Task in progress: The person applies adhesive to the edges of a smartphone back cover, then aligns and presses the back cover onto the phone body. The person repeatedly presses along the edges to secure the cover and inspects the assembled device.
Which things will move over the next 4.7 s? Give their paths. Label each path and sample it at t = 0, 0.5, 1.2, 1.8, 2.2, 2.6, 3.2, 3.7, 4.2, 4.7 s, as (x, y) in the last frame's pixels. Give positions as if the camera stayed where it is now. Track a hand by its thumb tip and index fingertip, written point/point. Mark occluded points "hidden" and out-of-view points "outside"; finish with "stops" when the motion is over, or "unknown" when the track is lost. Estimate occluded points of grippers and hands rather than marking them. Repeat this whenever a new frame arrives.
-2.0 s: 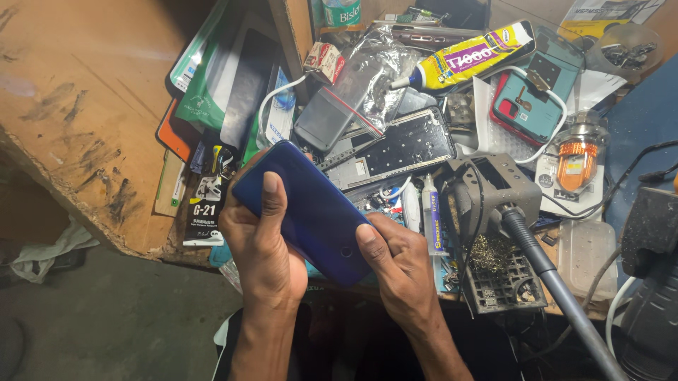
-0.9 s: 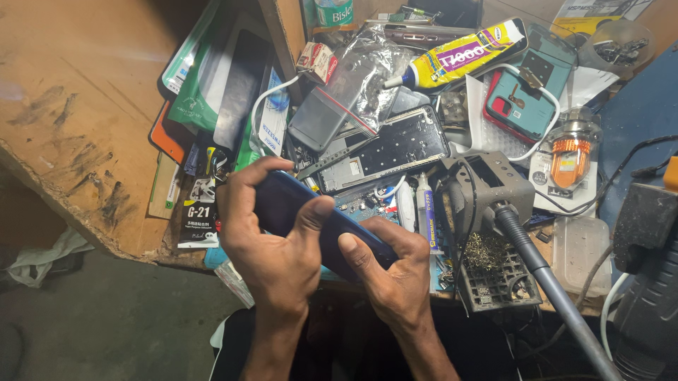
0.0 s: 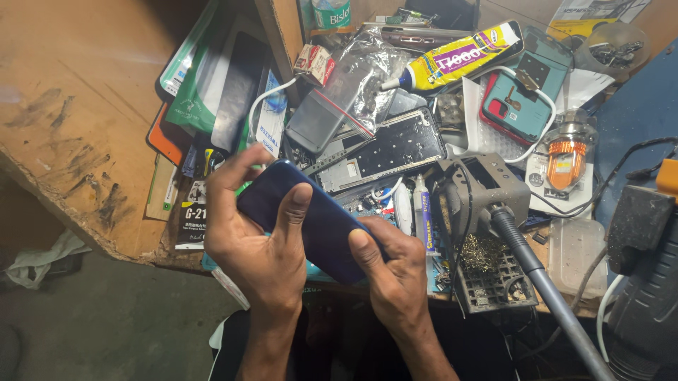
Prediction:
blue smartphone: (311, 222) (319, 234) (349, 248) (351, 264) (351, 275) (348, 262) (346, 243) (343, 227) stops
left hand: (310, 186)/(264, 157) (298, 181)/(284, 173) (341, 189)/(340, 180) (348, 194)/(350, 186) (358, 205)/(361, 199) (374, 240)/(348, 197) (346, 240)/(326, 224) (350, 223)/(313, 172) (352, 213)/(295, 201) (350, 207)/(294, 202)
right hand: (353, 233)/(337, 231) (344, 241)/(330, 227) (381, 225)/(348, 216) (378, 226)/(385, 184) (387, 220)/(383, 204) (389, 219)/(386, 206) (391, 221)/(386, 220) (384, 226)/(369, 218) (392, 223)/(375, 221) (404, 223)/(376, 222)

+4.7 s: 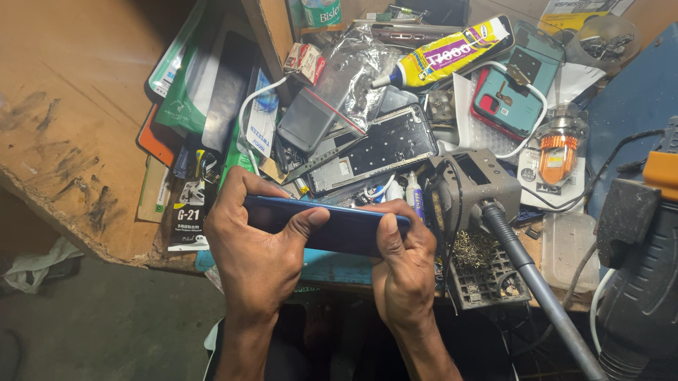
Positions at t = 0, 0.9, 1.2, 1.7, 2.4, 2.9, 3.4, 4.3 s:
blue smartphone: (328, 228) (328, 222) (329, 220) (329, 224) (308, 233) (313, 234) (315, 237) (325, 234)
left hand: (335, 205)/(280, 202) (339, 205)/(278, 185) (308, 198)/(279, 170) (286, 197)/(279, 190) (275, 187)/(258, 186) (294, 185)/(275, 175) (306, 185)/(286, 175) (332, 183)/(312, 171)
right hand: (391, 220)/(364, 220) (369, 229)/(362, 216) (370, 231)/(359, 218) (370, 233)/(362, 220) (334, 248)/(333, 225) (344, 248)/(335, 232) (344, 238)/(327, 243) (343, 235)/(325, 216)

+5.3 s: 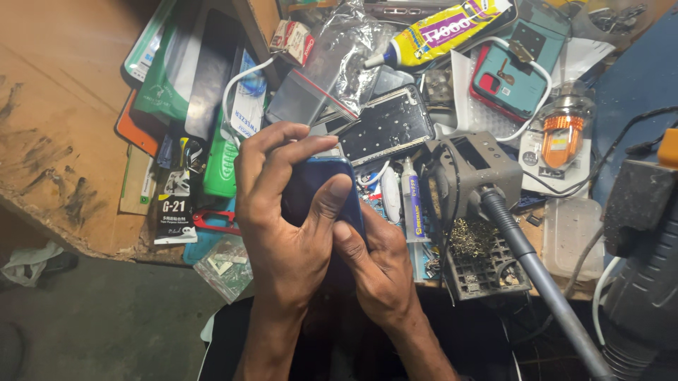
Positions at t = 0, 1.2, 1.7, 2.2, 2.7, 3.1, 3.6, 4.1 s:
blue smartphone: (324, 228) (323, 229) (333, 228) (340, 224) (350, 220) (337, 220) (332, 222) (324, 226)
left hand: (356, 179)/(328, 153) (355, 187)/(323, 177) (366, 184)/(333, 175) (352, 180)/(333, 175) (322, 173)/(344, 160) (368, 192)/(330, 158) (384, 199)/(352, 186) (378, 196)/(346, 185)
right hand: (339, 225)/(325, 199) (347, 235)/(327, 213) (353, 228)/(334, 201) (358, 227)/(338, 198) (369, 219)/(345, 195) (355, 225)/(341, 201) (344, 237)/(338, 216) (344, 229)/(333, 209)

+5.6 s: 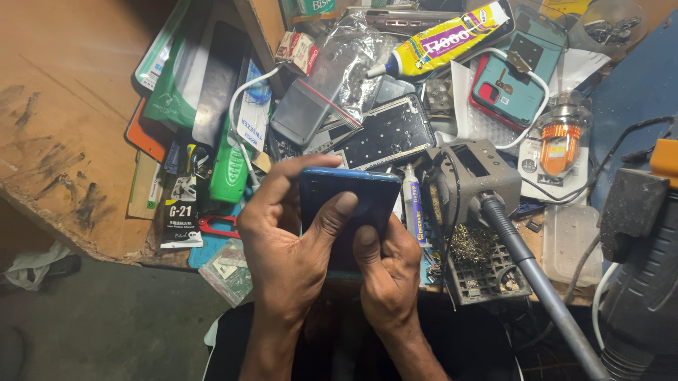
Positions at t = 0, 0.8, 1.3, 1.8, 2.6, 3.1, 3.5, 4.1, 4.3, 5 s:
blue smartphone: (345, 228) (302, 218) (299, 222) (308, 224) (296, 212) (307, 205) (320, 212) (353, 199) (344, 222) (305, 216)
left hand: (356, 198)/(335, 166) (269, 186)/(246, 152) (285, 190)/(253, 174) (302, 192)/(272, 189) (225, 187)/(228, 190) (218, 174)/(237, 169) (232, 170)/(250, 182) (249, 167)/(258, 156) (267, 164)/(286, 155) (264, 181)/(255, 169)
right hand: (367, 229)/(345, 206) (330, 236)/(325, 217) (329, 236)/(320, 221) (337, 229)/(330, 225) (355, 223)/(341, 217) (355, 224)/(341, 211) (363, 224)/(348, 213) (386, 215)/(379, 253) (382, 221)/(366, 196) (330, 237)/(318, 229)

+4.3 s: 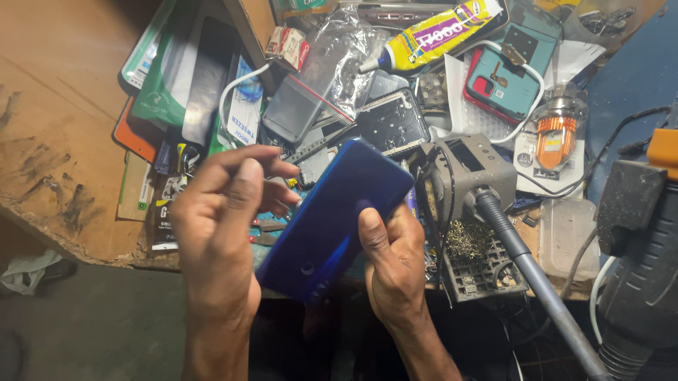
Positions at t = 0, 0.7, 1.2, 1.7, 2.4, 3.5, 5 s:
blue smartphone: (335, 220) (294, 215) (305, 218) (303, 222) (293, 222) (282, 218) (270, 220)
left hand: (253, 162)/(274, 152) (252, 180)/(243, 167) (314, 182)/(278, 163) (289, 189)/(261, 185) (260, 189)/(240, 186) (235, 186)/(226, 193) (218, 183)/(214, 193)
right hand: (373, 218)/(357, 193) (320, 236)/(309, 227) (318, 237)/(317, 223) (326, 228)/(327, 223) (317, 228)/(322, 216) (319, 219)/(320, 203) (329, 217)/(309, 215)

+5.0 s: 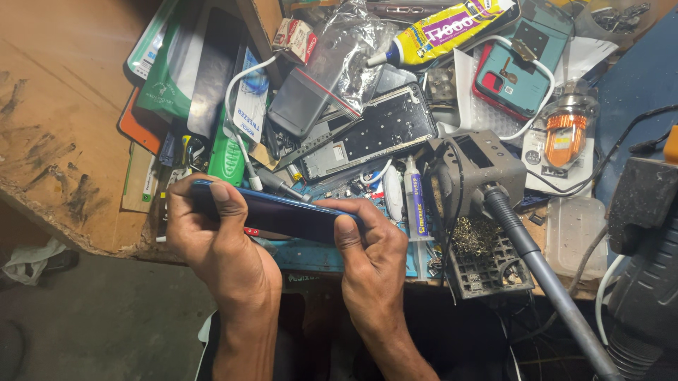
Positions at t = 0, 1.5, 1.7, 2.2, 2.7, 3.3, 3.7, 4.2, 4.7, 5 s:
blue smartphone: (278, 215) (305, 206) (313, 216) (325, 226) (329, 242) (323, 248) (325, 251) (314, 247) (306, 236) (308, 236)
left hand: (226, 177)/(221, 186) (238, 177)/(204, 161) (321, 183)/(312, 179) (333, 200)/(314, 197) (352, 196)/(339, 165) (320, 178)/(315, 179) (335, 182)/(327, 186) (307, 179)/(306, 184) (325, 173)/(303, 164) (328, 172)/(307, 170)
right hand: (337, 213)/(316, 211) (371, 211)/(358, 204) (367, 220)/(351, 207) (376, 210)/(358, 201) (368, 213)/(347, 201) (340, 215)/(325, 200) (341, 220)/(325, 203) (321, 231)/(314, 201) (312, 219)/(312, 182) (315, 223)/(314, 186)

